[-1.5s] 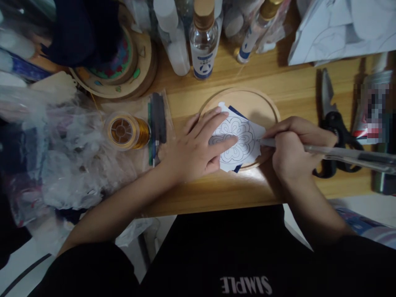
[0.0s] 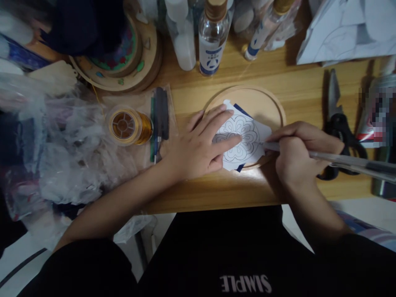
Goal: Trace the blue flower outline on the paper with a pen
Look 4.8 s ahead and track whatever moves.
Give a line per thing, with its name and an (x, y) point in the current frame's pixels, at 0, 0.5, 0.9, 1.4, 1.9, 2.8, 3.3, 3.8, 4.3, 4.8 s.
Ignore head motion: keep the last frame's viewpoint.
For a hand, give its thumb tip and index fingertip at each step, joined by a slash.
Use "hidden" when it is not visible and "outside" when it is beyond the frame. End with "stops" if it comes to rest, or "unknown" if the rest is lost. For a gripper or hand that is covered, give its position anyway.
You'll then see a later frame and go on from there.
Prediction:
clear plastic pen: (328, 158) (328, 158) (326, 157) (328, 157) (329, 157) (333, 157) (325, 154) (329, 146) outside (287, 150)
left hand: (216, 151)/(235, 139) (215, 151)/(236, 139) (215, 151)/(236, 139) (215, 151)/(237, 139) (215, 150)/(238, 140) (216, 150)/(238, 140) (218, 149)/(236, 134) (217, 148)/(227, 134) (218, 149)/(227, 133) (220, 151)/(229, 131)
right hand: (279, 140)/(264, 141) (278, 140)/(262, 142) (278, 140)/(262, 141) (279, 140)/(263, 142) (280, 139)/(264, 141) (284, 137)/(272, 138) (293, 109)/(269, 125) (289, 104)/(272, 121) (324, 93)/(315, 104) (261, 106)/(238, 127)

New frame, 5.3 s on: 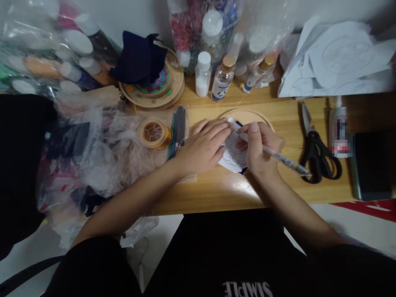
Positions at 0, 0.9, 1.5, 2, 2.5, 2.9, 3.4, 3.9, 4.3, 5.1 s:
clear plastic pen: (269, 150) (275, 146) stops
right hand: (252, 123)/(238, 136) (243, 136)/(235, 140) stops

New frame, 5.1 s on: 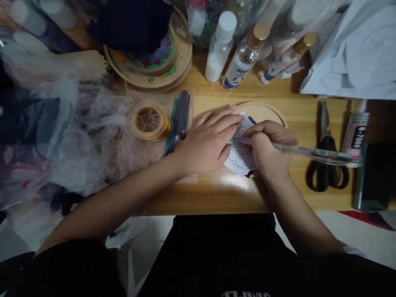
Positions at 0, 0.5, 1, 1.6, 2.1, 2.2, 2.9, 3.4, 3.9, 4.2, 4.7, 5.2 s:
clear plastic pen: (291, 149) (294, 148) (293, 149) (291, 149) (292, 150) (293, 150) (292, 150) (290, 150) (295, 150) (291, 150) (294, 151) (299, 152)
right hand: (252, 135)/(241, 137) (253, 135)/(242, 139) (254, 135)/(242, 136) (253, 133)/(242, 134) (254, 134)/(244, 134) (253, 133)/(243, 134) (252, 133)/(243, 133) (254, 133)/(244, 133) (255, 133)/(245, 134) (254, 133)/(243, 133) (254, 133)/(243, 133) (258, 134)/(249, 134)

